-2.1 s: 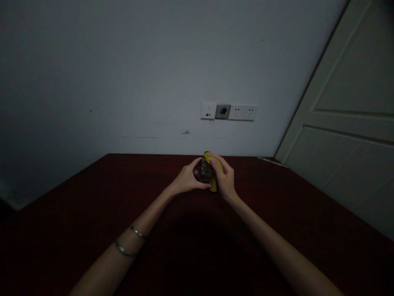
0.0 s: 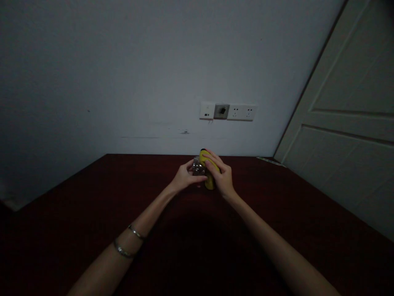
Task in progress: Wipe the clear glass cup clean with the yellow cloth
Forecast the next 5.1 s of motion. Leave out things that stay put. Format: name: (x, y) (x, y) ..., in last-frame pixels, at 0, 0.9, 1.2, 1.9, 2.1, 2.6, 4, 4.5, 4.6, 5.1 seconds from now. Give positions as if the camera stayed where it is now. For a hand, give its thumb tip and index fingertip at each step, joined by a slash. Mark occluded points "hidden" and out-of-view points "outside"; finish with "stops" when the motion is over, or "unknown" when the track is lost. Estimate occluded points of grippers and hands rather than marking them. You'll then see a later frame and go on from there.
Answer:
left hand: (208, 179)/(204, 162) (208, 178)/(202, 164) (209, 177)/(202, 164) (209, 178)/(203, 165) (206, 173)/(203, 167) (203, 174)/(203, 170) (207, 181)/(199, 162) (209, 186)/(203, 162) stops
right hand: (207, 163)/(203, 156) (203, 167)/(198, 160) (204, 164)/(199, 157) (208, 159)/(203, 155) (207, 169)/(202, 152) (200, 181)/(204, 150) (207, 160)/(202, 153) (207, 161)/(201, 156) (204, 166)/(198, 159) (206, 159)/(202, 155)

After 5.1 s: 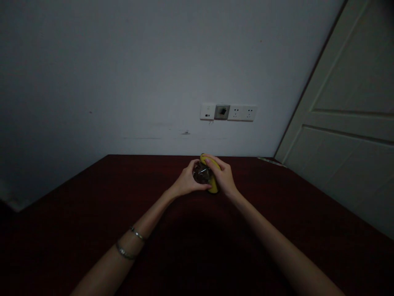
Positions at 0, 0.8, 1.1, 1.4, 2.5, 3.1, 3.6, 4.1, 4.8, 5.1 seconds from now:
clear glass cup: (201, 173) (199, 173) (195, 172) (201, 173) (195, 169) (198, 169) (198, 168) (204, 164) stops
yellow cloth: (212, 171) (210, 171) (204, 168) (212, 173) (205, 167) (209, 171) (209, 171) (215, 167) stops
left hand: (211, 187)/(204, 161) (209, 179)/(204, 168) (207, 180)/(204, 167) (211, 185)/(204, 166) (208, 177)/(201, 164) (206, 174)/(201, 166) (206, 169)/(203, 173) (209, 181)/(207, 156) stops
right hand: (206, 161)/(202, 156) (205, 165)/(201, 160) (200, 172)/(194, 166) (208, 161)/(204, 156) (201, 171)/(198, 167) (208, 166)/(205, 153) (199, 180)/(205, 153) (206, 167)/(210, 150) (216, 157)/(209, 151) (212, 161)/(207, 156)

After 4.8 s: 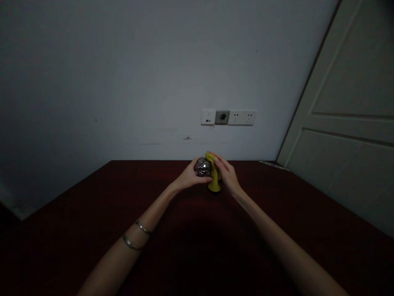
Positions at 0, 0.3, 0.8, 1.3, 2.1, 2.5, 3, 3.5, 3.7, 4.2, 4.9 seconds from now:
clear glass cup: (203, 168) (203, 168) (202, 168) (203, 172) (195, 171) (201, 172) (204, 174) (201, 173) stops
yellow cloth: (214, 172) (214, 170) (212, 169) (214, 171) (202, 169) (212, 173) (214, 173) (211, 169) (211, 171) stops
left hand: (212, 180)/(207, 159) (211, 182)/(206, 158) (209, 182)/(204, 158) (212, 185)/(205, 162) (208, 179)/(202, 163) (208, 186)/(206, 163) (210, 188)/(207, 163) (211, 184)/(206, 164) (211, 180)/(205, 165) stops
right hand: (215, 159)/(210, 154) (212, 164)/(208, 159) (209, 164)/(207, 155) (209, 163)/(206, 156) (202, 176)/(196, 166) (207, 165)/(203, 159) stops

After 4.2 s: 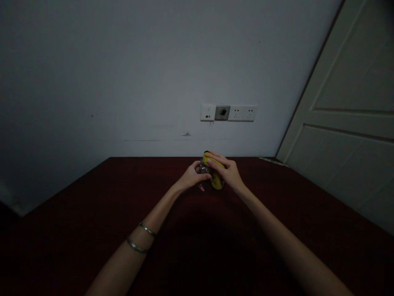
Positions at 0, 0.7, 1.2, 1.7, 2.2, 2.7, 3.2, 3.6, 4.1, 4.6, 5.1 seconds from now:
clear glass cup: (204, 171) (203, 170) (203, 169) (202, 167) (203, 166) (199, 166) (197, 167) (205, 171) (206, 171) (202, 169) (198, 167)
yellow cloth: (215, 169) (215, 169) (215, 171) (214, 168) (214, 169) (211, 168) (207, 164) (216, 169) (216, 169) (211, 164) (209, 164)
left hand: (213, 176)/(208, 163) (208, 175)/(206, 164) (207, 171)/(207, 166) (205, 162)/(208, 166) (211, 180)/(203, 155) (211, 178)/(204, 160) (210, 177)/(203, 158) (215, 184)/(210, 159) (215, 184)/(209, 160) (214, 177)/(207, 161) (212, 175)/(206, 160)
right hand: (208, 162)/(205, 156) (211, 163)/(206, 156) (212, 161)/(207, 154) (203, 177)/(208, 150) (206, 168)/(207, 154) (208, 163)/(206, 154) (205, 170)/(200, 161) (209, 161)/(205, 156) (209, 160)/(205, 156) (207, 163)/(202, 158) (206, 168)/(201, 161)

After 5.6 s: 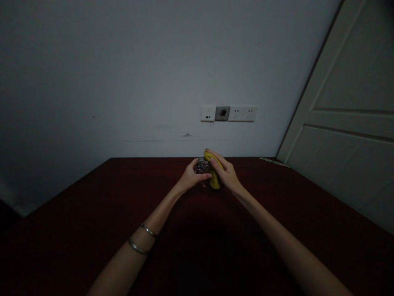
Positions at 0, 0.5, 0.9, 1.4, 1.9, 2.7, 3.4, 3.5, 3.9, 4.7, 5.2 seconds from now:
yellow cloth: (214, 169) (212, 169) (215, 171) (215, 168) (212, 162) (213, 162) (217, 168) (213, 164) (214, 164) (212, 166) (217, 171)
left hand: (213, 176)/(206, 163) (204, 163)/(208, 168) (209, 182)/(207, 165) (211, 179)/(209, 164) (211, 176)/(204, 157) (213, 180)/(210, 156) (216, 186)/(213, 160) (214, 184)/(210, 161) stops
right hand: (212, 160)/(207, 152) (200, 180)/(208, 152) (206, 171)/(210, 154) (205, 170)/(211, 151) (210, 165)/(206, 158) (207, 164)/(205, 156) (210, 161)/(207, 156) (208, 166)/(204, 160) (209, 164)/(206, 157) (209, 169)/(205, 163) (215, 160)/(211, 154)

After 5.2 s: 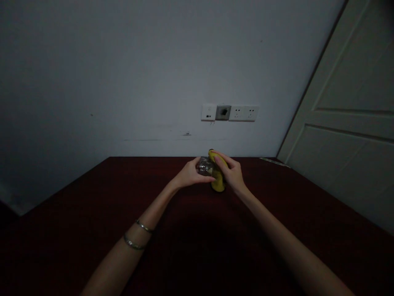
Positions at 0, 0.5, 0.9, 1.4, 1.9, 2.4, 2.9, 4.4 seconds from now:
left hand: (215, 181)/(210, 164) (208, 171)/(207, 173) (203, 178)/(205, 163) (209, 181)/(206, 158) (210, 184)/(211, 158) (209, 185)/(210, 158) (208, 186)/(209, 160) (213, 175)/(209, 166)
right hand: (216, 158)/(212, 152) (201, 185)/(204, 153) (203, 177)/(208, 152) (208, 165)/(210, 151) (217, 157)/(211, 153) (215, 158)/(209, 153) (212, 161)/(207, 155) (212, 164)/(207, 157)

